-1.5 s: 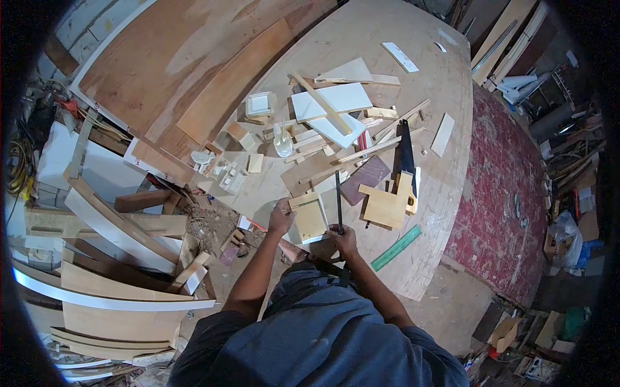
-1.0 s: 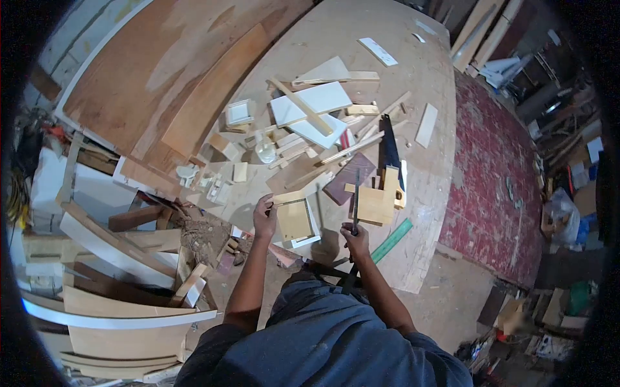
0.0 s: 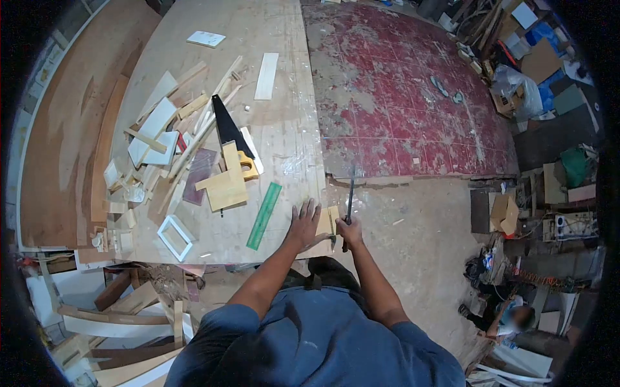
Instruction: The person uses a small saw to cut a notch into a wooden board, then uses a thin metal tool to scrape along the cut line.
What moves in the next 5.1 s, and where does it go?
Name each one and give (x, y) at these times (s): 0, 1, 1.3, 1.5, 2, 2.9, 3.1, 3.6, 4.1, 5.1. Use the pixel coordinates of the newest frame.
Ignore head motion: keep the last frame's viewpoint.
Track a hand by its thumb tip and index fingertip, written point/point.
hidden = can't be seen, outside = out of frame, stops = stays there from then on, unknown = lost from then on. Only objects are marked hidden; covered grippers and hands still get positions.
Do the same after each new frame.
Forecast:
small thin-bladed saw: (350, 205) (332, 221) (336, 213) (331, 221) (335, 230) (331, 223) (329, 224) (330, 226) (331, 225) (334, 218)
left hand: (329, 235)/(318, 204) (329, 232)/(325, 205) (327, 226)/(324, 205) stops
right hand: (337, 218)/(338, 221) (331, 235)/(334, 223) (334, 232)/(340, 219) (332, 236)/(334, 223) (339, 244)/(341, 229) (332, 247)/(337, 231) (331, 249)/(334, 233) (334, 252)/(336, 235) (336, 253)/(337, 236) (340, 239)/(339, 226)

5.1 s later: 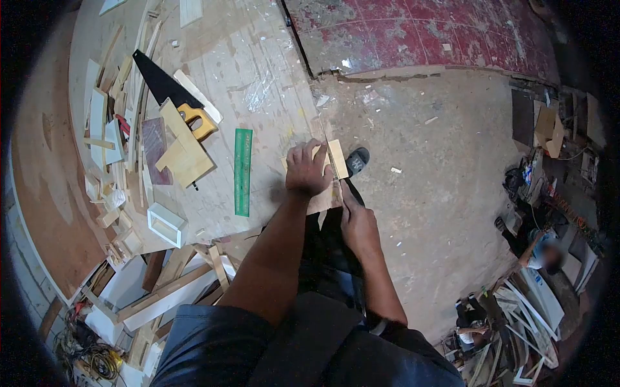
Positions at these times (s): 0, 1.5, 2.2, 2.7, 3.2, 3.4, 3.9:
small thin-bladed saw: (335, 170) (327, 155) (327, 155) (330, 165) (330, 160) (333, 165) (333, 171)
right hand: (346, 206)/(344, 182) (323, 165)/(332, 169) (321, 166)/(332, 168) (326, 176)/(336, 181) (328, 173)/(337, 177) (331, 176)/(339, 181) (334, 187)/(340, 192)

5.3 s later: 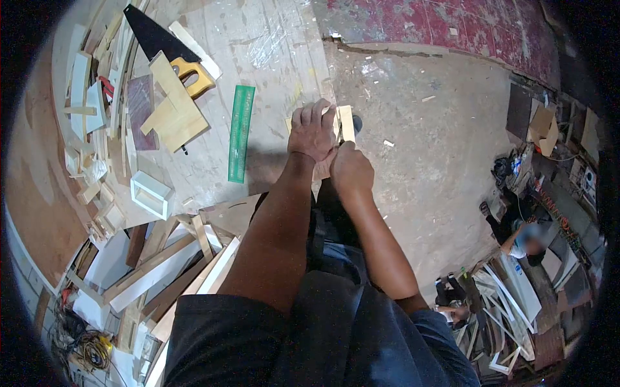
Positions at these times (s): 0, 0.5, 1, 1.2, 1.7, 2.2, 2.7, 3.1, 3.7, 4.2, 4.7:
small thin-bladed saw: (342, 136) (346, 141) (344, 135) (344, 137) (345, 140) (345, 140) (345, 147) (345, 145) (345, 144) (351, 139) (391, 145)
right hand: (340, 152)/(347, 154) (350, 161)/(357, 165) (349, 150)/(353, 155) (346, 153)/(351, 157) (353, 165)/(357, 164) (352, 162)/(356, 160) (353, 173)/(358, 172) (350, 172)/(355, 171) (349, 170)/(356, 170) (345, 158)/(352, 158) (391, 174)/(393, 172)

